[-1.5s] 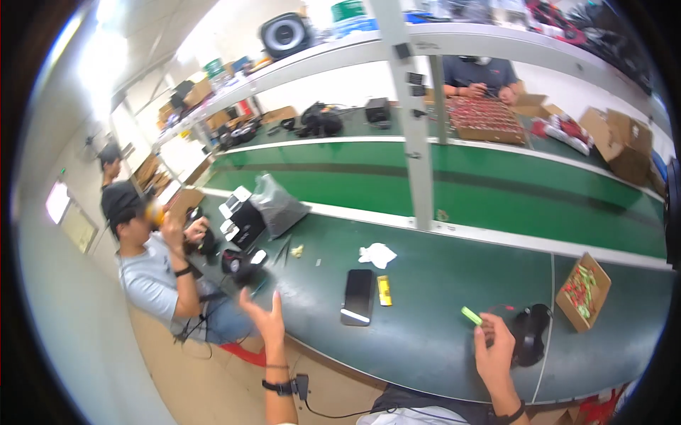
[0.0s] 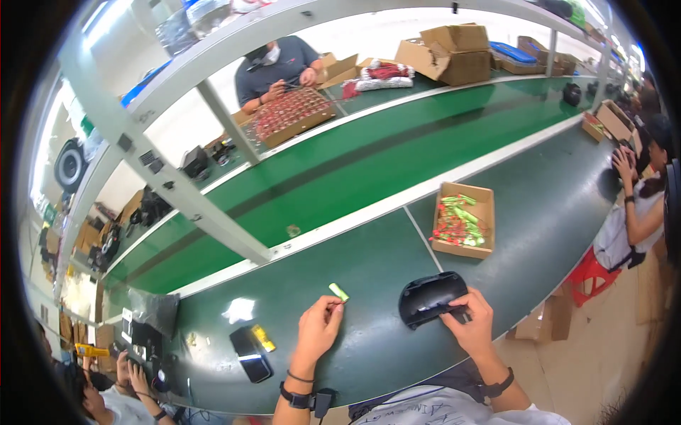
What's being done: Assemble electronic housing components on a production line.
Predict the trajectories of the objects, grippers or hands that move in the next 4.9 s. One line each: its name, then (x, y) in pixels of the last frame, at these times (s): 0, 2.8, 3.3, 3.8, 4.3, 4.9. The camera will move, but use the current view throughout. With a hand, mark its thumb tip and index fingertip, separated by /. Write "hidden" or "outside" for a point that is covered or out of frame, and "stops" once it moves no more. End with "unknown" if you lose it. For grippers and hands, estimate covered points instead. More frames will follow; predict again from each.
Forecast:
green battery with red wire: (338, 292) (358, 285) (346, 291) stops
black plastic housing shell: (433, 299) (376, 247) stops
left hand: (341, 306)/(340, 302) (356, 296)/(354, 293) (348, 301)/(345, 299) stops

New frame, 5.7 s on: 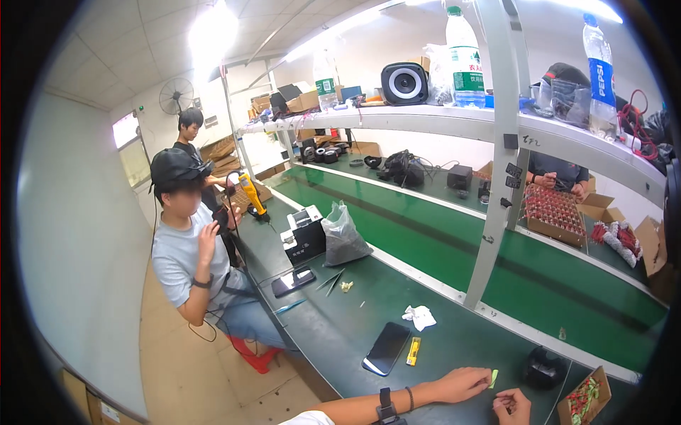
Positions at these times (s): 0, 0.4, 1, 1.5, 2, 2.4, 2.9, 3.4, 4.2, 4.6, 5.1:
green battery with red wire: (494, 378) (493, 379) (483, 378) (488, 379) (488, 377) (489, 377) (476, 376) (490, 383) (491, 383) (493, 382) (482, 376)
left hand: (485, 386)/(484, 383) (486, 386)/(484, 382) (476, 389)/(479, 383) (475, 380)/(477, 380) (480, 376)/(479, 376) (481, 377)/(479, 378) (467, 380)/(472, 380) (483, 381)/(485, 382) (485, 380)/(486, 381) (486, 382)/(488, 380) (473, 373)/(473, 375)
right hand: (498, 402)/(499, 397) (498, 402)/(499, 396) (484, 405)/(488, 396) (486, 399)/(488, 396) (485, 397)/(488, 395) (484, 399)/(486, 394) (480, 402)/(483, 391) (497, 406)/(497, 400) (498, 406)/(498, 401) (499, 406)/(500, 401) (483, 398)/(485, 394)

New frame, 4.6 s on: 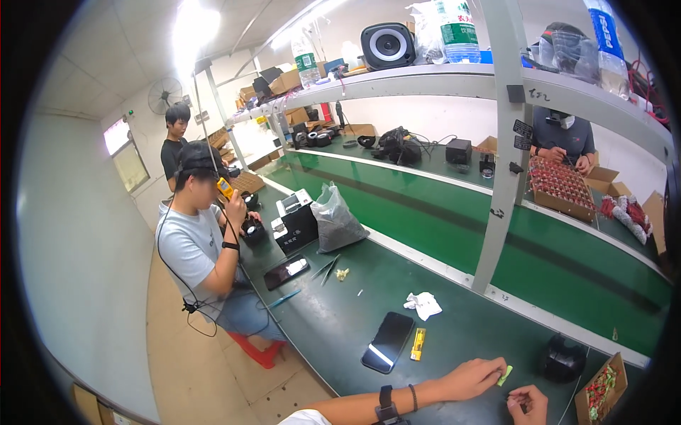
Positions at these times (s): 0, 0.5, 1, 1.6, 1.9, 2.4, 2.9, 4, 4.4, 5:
green battery with red wire: (505, 375) (484, 365) (486, 362) (489, 358) (489, 360) (485, 361) hidden (499, 376) stops
left hand: (499, 374)/(500, 372) (484, 366)/(484, 367) (477, 362)/(484, 363) (479, 364)/(485, 365) (482, 365)/(487, 367) (478, 364)/(483, 367) (487, 367)/(490, 365) (498, 371)/(500, 367) stops
right hand: (512, 401)/(513, 395) (495, 394)/(497, 388) (492, 396)/(495, 389) (494, 396)/(497, 389) (494, 396)/(497, 390) (493, 395)/(496, 388) (496, 392)/(498, 387) (510, 400)/(513, 396) stops

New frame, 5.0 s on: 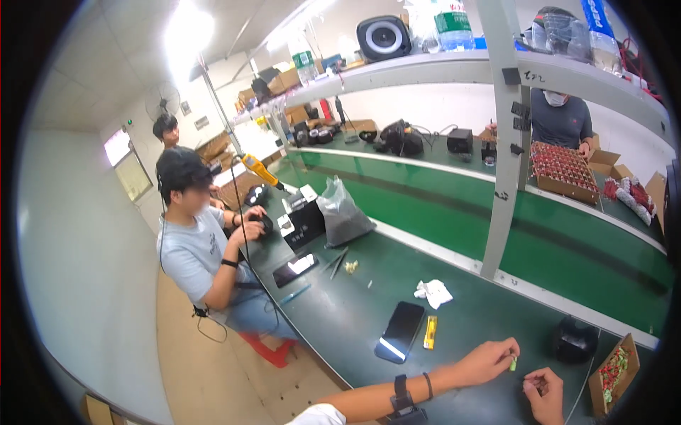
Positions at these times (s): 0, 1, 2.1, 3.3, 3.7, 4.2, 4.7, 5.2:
green battery with red wire: (514, 362) (518, 362) (513, 356) (513, 356) (513, 356) (511, 352) (510, 347) (506, 353)
left hand: (511, 358)/(515, 353) (514, 358)/(515, 355) (275, 256)/(262, 240) (327, 259)/(312, 242) (367, 280)/(373, 266) (523, 367)/(530, 365) (508, 363)/(513, 363) (499, 353)/(501, 353)

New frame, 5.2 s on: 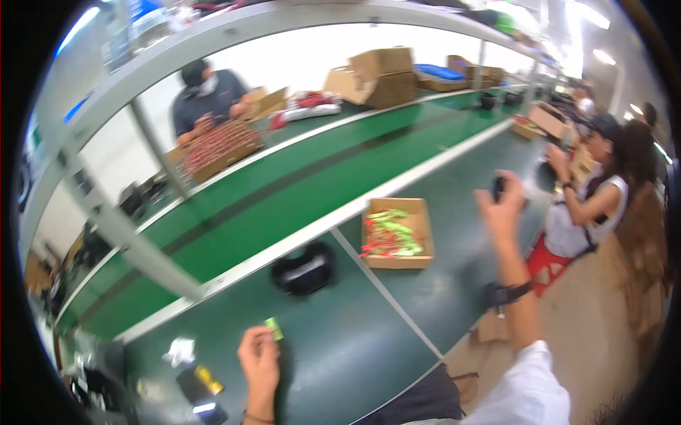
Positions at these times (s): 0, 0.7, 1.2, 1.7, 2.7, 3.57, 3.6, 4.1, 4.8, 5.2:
green battery with red wire: (273, 328) (276, 327) (276, 327) (276, 327) (276, 327) (283, 326) (282, 328) (342, 346) (338, 329) (347, 333)
black plastic housing shell: (502, 191) (425, 246) (288, 326) (286, 328) (236, 309) (213, 330) stops
left hand: (267, 335)/(270, 333) (265, 331)/(261, 323) (299, 348)/(285, 316) (257, 350)/(297, 334) (213, 311)/(228, 324) (287, 337)/(277, 333) (288, 337)/(278, 334) (336, 361)/(327, 359) (325, 348)/(324, 345) (330, 351)/(327, 351)
right hand: (479, 198)/(496, 177) (427, 272)/(441, 236) (330, 337)/(316, 290) (348, 349)/(324, 285) (343, 316)/(333, 273) (349, 305)/(341, 286) (348, 306)/(340, 289) (347, 350)/(325, 329) (343, 322)/(341, 321) (346, 330)/(359, 324)

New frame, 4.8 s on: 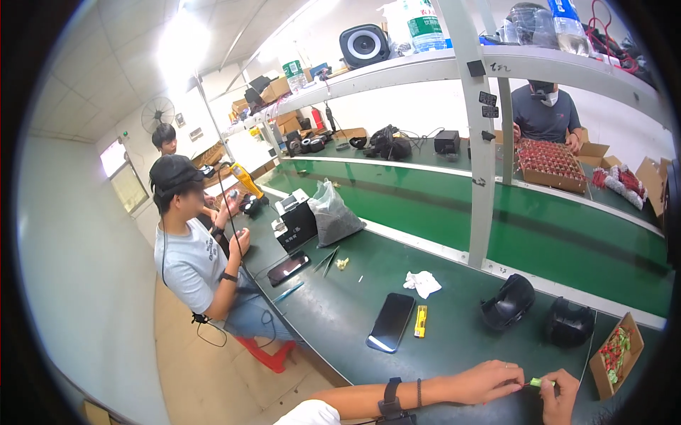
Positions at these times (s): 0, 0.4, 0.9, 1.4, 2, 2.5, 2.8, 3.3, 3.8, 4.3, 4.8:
right hand: (547, 381)/(544, 379) (541, 388)/(548, 393) (553, 377)/(557, 384) (554, 376)/(555, 374) (554, 375)/(553, 372) (542, 385)/(545, 376) (540, 387)/(542, 376) (538, 390)/(538, 382) stops

